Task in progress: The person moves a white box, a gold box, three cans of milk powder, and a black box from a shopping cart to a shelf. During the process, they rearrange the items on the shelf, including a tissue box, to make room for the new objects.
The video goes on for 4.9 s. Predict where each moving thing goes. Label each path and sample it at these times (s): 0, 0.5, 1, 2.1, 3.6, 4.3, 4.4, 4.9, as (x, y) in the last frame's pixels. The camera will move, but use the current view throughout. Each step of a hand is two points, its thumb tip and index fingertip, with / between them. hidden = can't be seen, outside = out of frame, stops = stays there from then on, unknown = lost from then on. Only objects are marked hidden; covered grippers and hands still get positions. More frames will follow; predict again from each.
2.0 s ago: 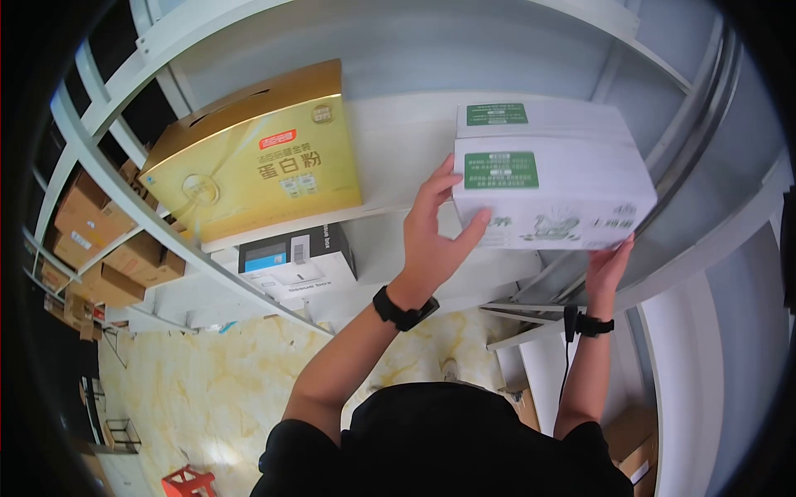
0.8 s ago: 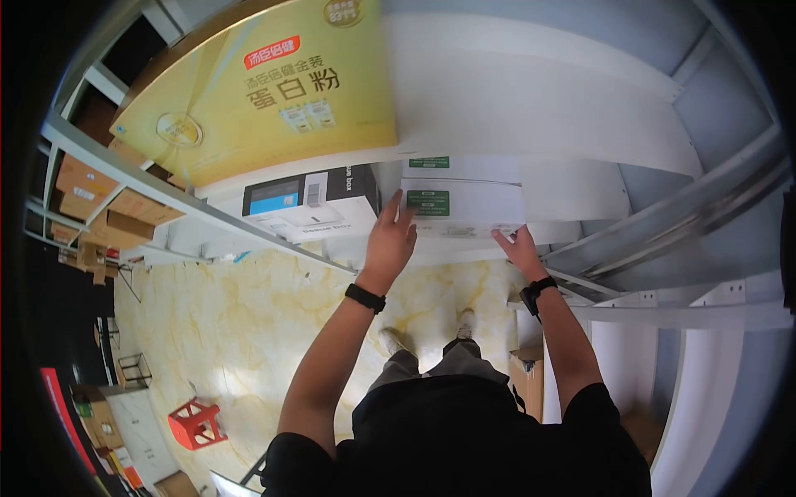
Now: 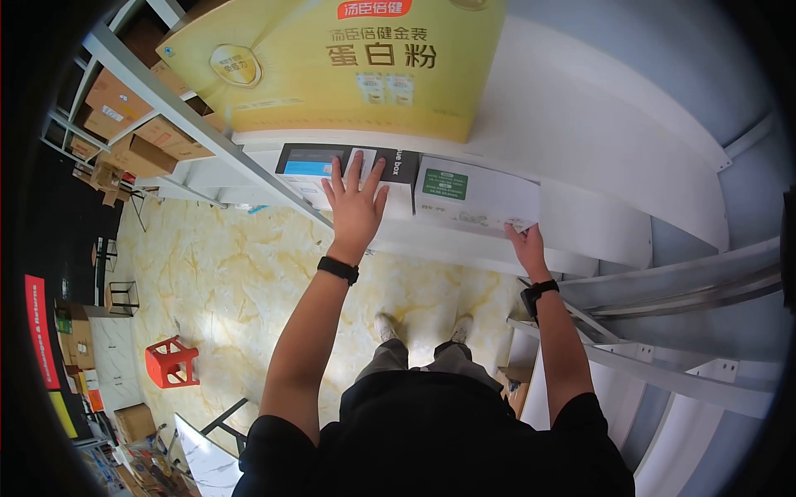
white box with green labels: (478, 198) (477, 200) (477, 197) (494, 180) hidden hidden hidden hidden
left hand: (385, 186)/(382, 161) (385, 186)/(382, 161) (382, 195)/(383, 161) (366, 442)/(369, 442) (243, 413)/(251, 413) (176, 413)/(183, 413) (172, 417)/(177, 418) (182, 416)/(187, 416)
right hand: (507, 227)/(518, 212) (508, 228)/(518, 212) (506, 227)/(519, 210) (471, 329)/(475, 326) (211, 277)/(214, 275) (160, 322)/(163, 320) (157, 327)/(161, 325) (137, 347)/(139, 345)

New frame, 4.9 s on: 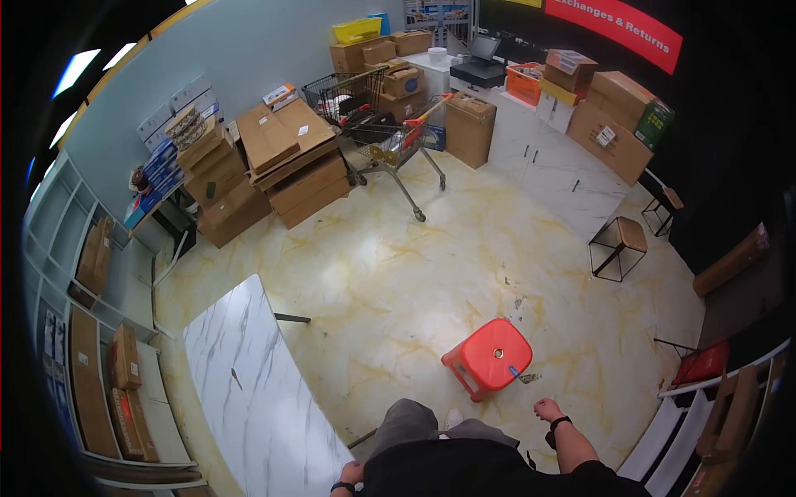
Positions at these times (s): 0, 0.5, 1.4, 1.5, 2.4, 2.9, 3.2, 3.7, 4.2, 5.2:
Aptamil can with gold lid: (391, 143) (391, 143) (391, 143) (391, 143) (398, 141) (398, 151) (399, 146) (397, 136) (390, 108) (389, 166)
left hand: (367, 463)/(364, 468) (346, 374)/(342, 380) (322, 199)/(322, 206) (324, 173)/(325, 178) (391, 140)/(395, 137) (393, 147)/(391, 148) (396, 140)/(391, 146) (395, 124)/(393, 132) (390, 94)/(394, 101) (399, 148)/(411, 166)
right hand: (534, 406)/(535, 407) (470, 301)/(472, 304) (446, 166)/(447, 168) (445, 138)/(445, 140) (392, 135)/(402, 131) (394, 145)/(398, 138) (395, 138)/(399, 136) (398, 125)/(402, 128) (392, 101)/(398, 101) (373, 149)/(382, 164)

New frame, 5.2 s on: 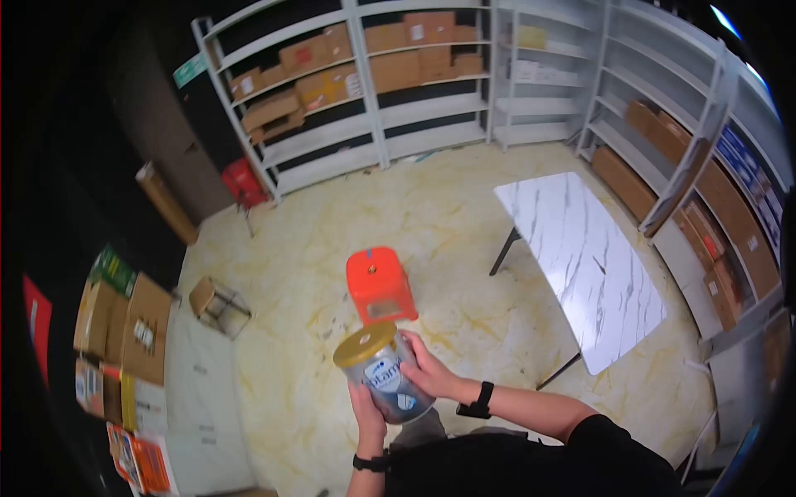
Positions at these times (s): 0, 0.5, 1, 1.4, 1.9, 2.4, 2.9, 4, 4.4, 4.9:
Aptamil can with gold lid: (386, 374) (419, 220) (448, 148) (456, 107) (467, 93) (511, 86) (548, 79) (563, 47) (554, 41) (551, 42)
left hand: (359, 384)/(357, 367) (397, 220)/(398, 214) (437, 141)/(436, 139) (457, 102)/(448, 102) (466, 89)/(460, 89) (509, 80)/(508, 83) (548, 77)/(546, 76) (560, 51)/(555, 44) (556, 47)/(552, 41) (554, 50)/(552, 50)
right hand: (399, 366)/(398, 330) (429, 206)/(437, 190) (460, 140)/(468, 133) (462, 103)/(470, 99) (472, 91)/(480, 89) (515, 85)/(524, 86) (550, 79)/(559, 81) (563, 50)/(568, 47) (557, 45)/(558, 40) (554, 45)/(554, 40)

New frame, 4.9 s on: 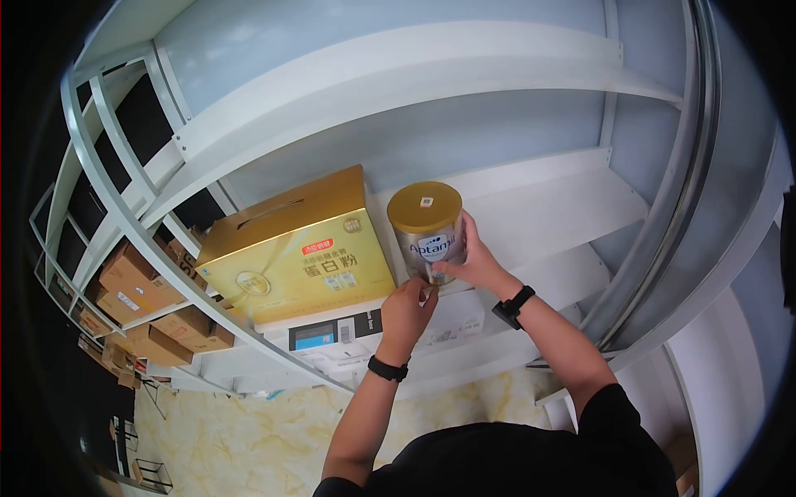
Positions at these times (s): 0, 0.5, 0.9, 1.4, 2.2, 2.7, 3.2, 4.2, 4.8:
left hand: (434, 291)/(426, 291) (435, 287)/(426, 291) (408, 367)/(402, 370) outside outside outside outside outside unknown
right hand: (435, 268)/(457, 207) (435, 266)/(454, 208) (438, 267)/(455, 211) (433, 362)/(429, 354) (356, 447)/(361, 445) (246, 457)/(249, 455) (214, 469)/(217, 467) outside unknown

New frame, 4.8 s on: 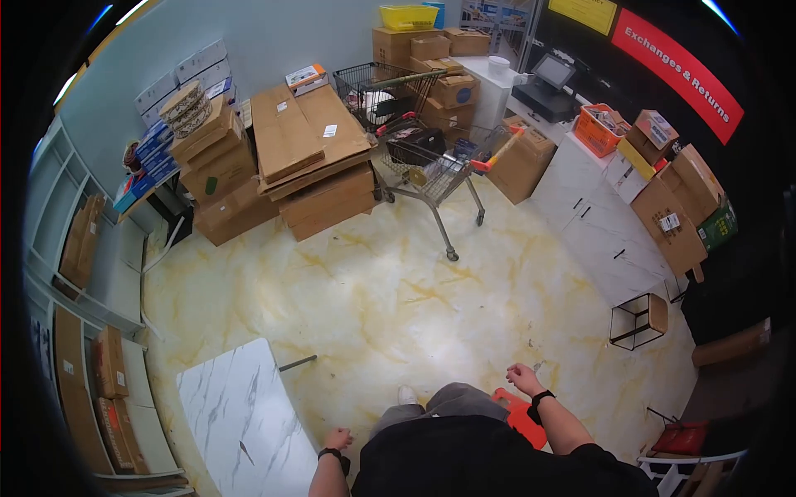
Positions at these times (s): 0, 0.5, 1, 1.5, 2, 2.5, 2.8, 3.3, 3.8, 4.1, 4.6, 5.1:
Aptamil can with gold lid: hidden (428, 173) (428, 173) (428, 173) (428, 173) (430, 175) (434, 173) (432, 176) (438, 168) (451, 137) (468, 119) (425, 232)
left hand: (348, 430)/(350, 433) (344, 335)/(342, 342) (369, 184)/(368, 188) (433, 149)/(428, 153) (422, 160)/(416, 165) (423, 173)/(417, 177) (432, 170)/(424, 177) (429, 171)/(429, 177) (443, 156)/(433, 165) (444, 124)/(448, 125) (459, 99)/(477, 107) (426, 203)/(448, 217)
right hand: (509, 373)/(508, 371) (487, 327)/(488, 331) (489, 179)/(488, 181) (452, 118)/(452, 119) (437, 167)/(437, 170) (428, 170)/(432, 176) (432, 163)/(433, 177) (435, 165)/(437, 177) (444, 158)/(449, 171) (456, 130)/(458, 140) (459, 117)/(478, 115) (413, 206)/(423, 243)

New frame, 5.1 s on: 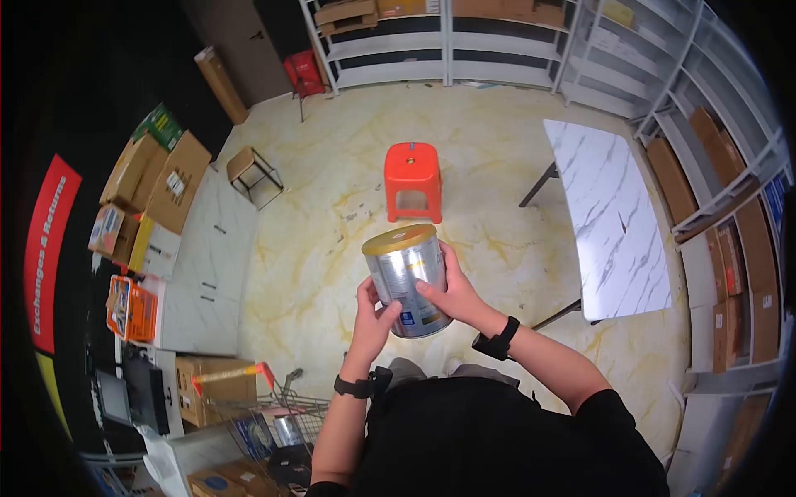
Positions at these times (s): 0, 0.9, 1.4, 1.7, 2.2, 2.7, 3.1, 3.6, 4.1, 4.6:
Aptamil can with gold lid: (409, 281) (475, 105) (513, 64) (508, 42) (530, 25) (583, 44) (616, 46) (637, 49) (653, 49) (657, 31)
left hand: (393, 298)/(377, 276) (467, 105)/(460, 97) (506, 63)/(501, 58) (500, 44)/(495, 37) (526, 27)/(523, 23) (581, 44)/(578, 44) (615, 48)/(610, 44) (636, 51)/(633, 46) (646, 48)/(642, 41) (644, 30)/(638, 21)
right hand: (417, 285)/(433, 239) (483, 104)/(494, 101) (519, 62)/(526, 64) (514, 39)/(517, 39) (532, 25)/(540, 27) (584, 45)/(594, 49) (611, 46)/(624, 52) (631, 50)/(643, 54) (649, 52)/(658, 54) (653, 36)/(659, 35)

